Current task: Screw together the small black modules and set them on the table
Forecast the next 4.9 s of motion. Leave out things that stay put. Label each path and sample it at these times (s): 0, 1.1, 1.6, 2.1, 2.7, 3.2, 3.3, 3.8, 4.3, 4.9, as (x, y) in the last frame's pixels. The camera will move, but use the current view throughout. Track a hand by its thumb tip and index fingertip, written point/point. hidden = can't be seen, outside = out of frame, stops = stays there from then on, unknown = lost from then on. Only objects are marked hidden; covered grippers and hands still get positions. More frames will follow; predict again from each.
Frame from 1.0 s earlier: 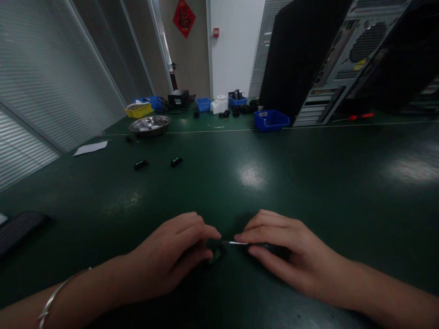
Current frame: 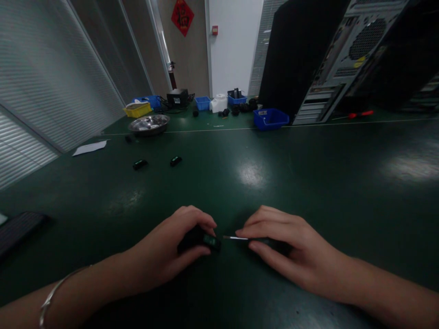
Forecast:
green-handled screwdriver: (261, 241) (256, 249) (257, 244) (260, 235) (259, 233) (259, 241) (262, 248) (264, 238) (260, 243) (260, 248)
small black module with green board: (211, 242) (216, 245) (213, 241) (210, 240) (215, 246) (215, 249) (215, 249) (221, 263) (221, 255) (225, 257)
left hand: (203, 251)/(217, 232) (209, 252)/(222, 226) (209, 247)/(223, 218) (206, 242)/(218, 241) (211, 251)/(227, 244) (198, 239)/(211, 242) (200, 235)/(211, 236) (203, 251)/(229, 257) (220, 270)/(229, 246) (225, 275)/(225, 246)
right hand: (252, 247)/(234, 243) (247, 254)/(229, 253) (246, 248)/(229, 245) (250, 238)/(236, 238) (249, 244)/(238, 232) (252, 251)/(249, 245) (256, 251)/(254, 251) (254, 245)/(249, 249) (247, 255)/(236, 257) (240, 266)/(244, 270)

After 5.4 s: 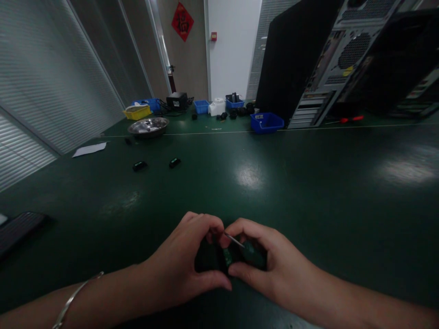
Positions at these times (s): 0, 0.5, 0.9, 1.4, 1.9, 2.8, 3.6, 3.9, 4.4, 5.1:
green-handled screwdriver: (251, 251) (249, 252) (249, 252) (250, 245) (257, 233) (256, 237) (261, 235) (261, 232) (258, 205) (251, 214)
small black module with green board: (226, 259) (226, 259) (225, 259) (221, 246) (161, 182) (155, 166) stops
small black module with green board: (175, 163) (175, 163) (175, 163) (175, 163) (175, 163) (175, 163) hidden hidden (230, 220) (221, 208)
left hand: (229, 288)/(223, 243) (230, 286)/(223, 243) (230, 285)/(223, 244) (215, 260)/(219, 232) (170, 186)/(167, 178) (158, 170)/(160, 165) (178, 170)/(181, 162) (189, 168)/(194, 170) (219, 231)/(231, 217) (214, 216)/(220, 209)
right hand: (232, 271)/(222, 250) (231, 274)/(221, 251) (232, 273)/(220, 252) (232, 261)/(223, 238) (241, 240)/(232, 230) (238, 240)/(232, 244) (243, 242)/(237, 244) (244, 239)/(239, 241) (255, 212)/(242, 200) (250, 218)/(236, 211)

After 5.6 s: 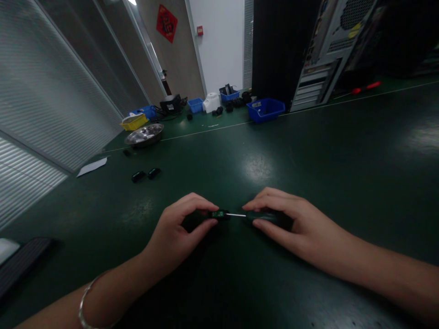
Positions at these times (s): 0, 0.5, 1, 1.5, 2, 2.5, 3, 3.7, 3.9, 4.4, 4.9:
small black module with green board: (218, 215) (219, 215) (223, 221) (223, 219) (221, 219) (220, 216) (220, 224) (218, 222) (219, 223) (221, 224) (223, 223)
left hand: (214, 220)/(220, 211) (211, 220)/(220, 213) (214, 225)/(223, 217) (216, 224)/(224, 217) (215, 224)/(223, 215) (217, 224)/(220, 208) (211, 225)/(232, 220) (217, 226)/(226, 219) (217, 228)/(227, 219) (218, 230)/(228, 219) (216, 227)/(220, 225)
right hand: (256, 220)/(243, 216) (255, 217)/(242, 216) (253, 217)/(240, 218) (253, 217)/(239, 218) (254, 217)/(240, 217) (255, 214)/(242, 208) (256, 213)/(247, 203) (255, 213)/(248, 217) (254, 214)/(248, 218) (255, 214)/(248, 218) (256, 210)/(249, 216)

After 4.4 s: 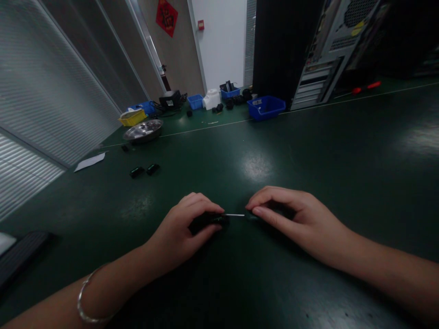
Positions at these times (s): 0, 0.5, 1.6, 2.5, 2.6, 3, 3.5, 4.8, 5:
green-handled screwdriver: (252, 217) (253, 215) (248, 215) (251, 215) (251, 215) (251, 215) (260, 214) (267, 234) (270, 233)
small black module with green board: (219, 220) (222, 219) (184, 185) (165, 169) stops
small black module with green board: (136, 172) (136, 172) (136, 172) (133, 169) (132, 168) (136, 159) (214, 222) (220, 232) (220, 230)
left hand: (216, 225)/(226, 215) (215, 222)/(219, 221) (185, 191)/(190, 181) (147, 165)/(149, 158) (141, 169)/(142, 163) (143, 162)/(143, 153) (214, 229)/(223, 217) (220, 237)/(225, 233) (222, 236)/(226, 231)
right hand: (254, 210)/(247, 214) (254, 207)/(248, 212) (251, 209)/(247, 214) (254, 207)/(247, 214) (254, 208)/(248, 215) (254, 207)/(247, 214) (250, 219)/(244, 213) (253, 241)/(226, 226) (253, 240)/(227, 227)

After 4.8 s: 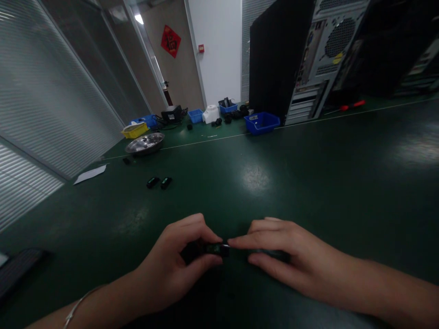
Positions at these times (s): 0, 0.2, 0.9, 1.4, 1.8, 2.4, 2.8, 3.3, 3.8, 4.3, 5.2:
green-handled screwdriver: (263, 252) (265, 252) (267, 249) (265, 248) (263, 244) (261, 235) (260, 248) (260, 247) (259, 247) (259, 245) (266, 261)
left hand: (218, 256)/(222, 251) (220, 254)/(223, 249) (222, 253)/(222, 247) (218, 247)/(224, 237) (219, 256)/(227, 235) (207, 246)/(231, 242) (219, 258)/(231, 246) (214, 244)/(224, 236) (212, 244)/(223, 237) (215, 242)/(223, 236) (212, 250)/(230, 235)
right hand: (249, 259)/(223, 244) (250, 258)/(224, 245) (249, 257)/(224, 242) (250, 253)/(226, 238) (251, 251)/(228, 235) (246, 248)/(229, 229) (249, 253)/(227, 242) (250, 254)/(228, 243) (250, 254)/(229, 243) (249, 251)/(228, 241) (256, 269)/(247, 269)

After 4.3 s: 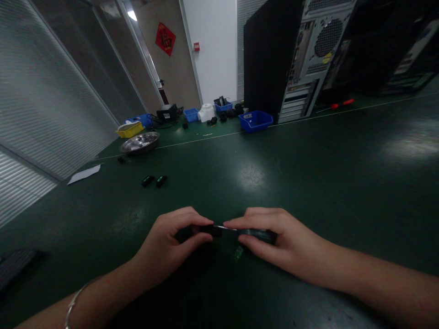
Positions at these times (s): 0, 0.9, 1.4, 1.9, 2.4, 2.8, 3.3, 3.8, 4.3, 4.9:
green-handled screwdriver: (250, 234) (257, 249) (258, 231) (256, 230) (258, 236) (256, 243) (254, 260) (251, 255) stops
small black module with green board: (210, 231) (215, 238) (217, 243) (221, 251) (224, 250) (231, 257) (231, 263) stops
left hand: (209, 234)/(216, 227) (206, 241)/(223, 226) (211, 249)/(224, 240) (213, 251)/(231, 246) (216, 252)/(226, 245) (225, 261)/(228, 254) (226, 260)/(226, 262) (224, 264)/(221, 261) (224, 267)/(228, 258) (223, 269)/(229, 251)
right hand: (240, 240)/(220, 231) (247, 257)/(239, 257) (244, 240)/(243, 244) (242, 241)/(238, 240) (244, 243)/(237, 248) (246, 250)/(237, 255) (241, 272)/(228, 270) (237, 280)/(231, 269) (242, 280)/(223, 262) (236, 280)/(221, 256)

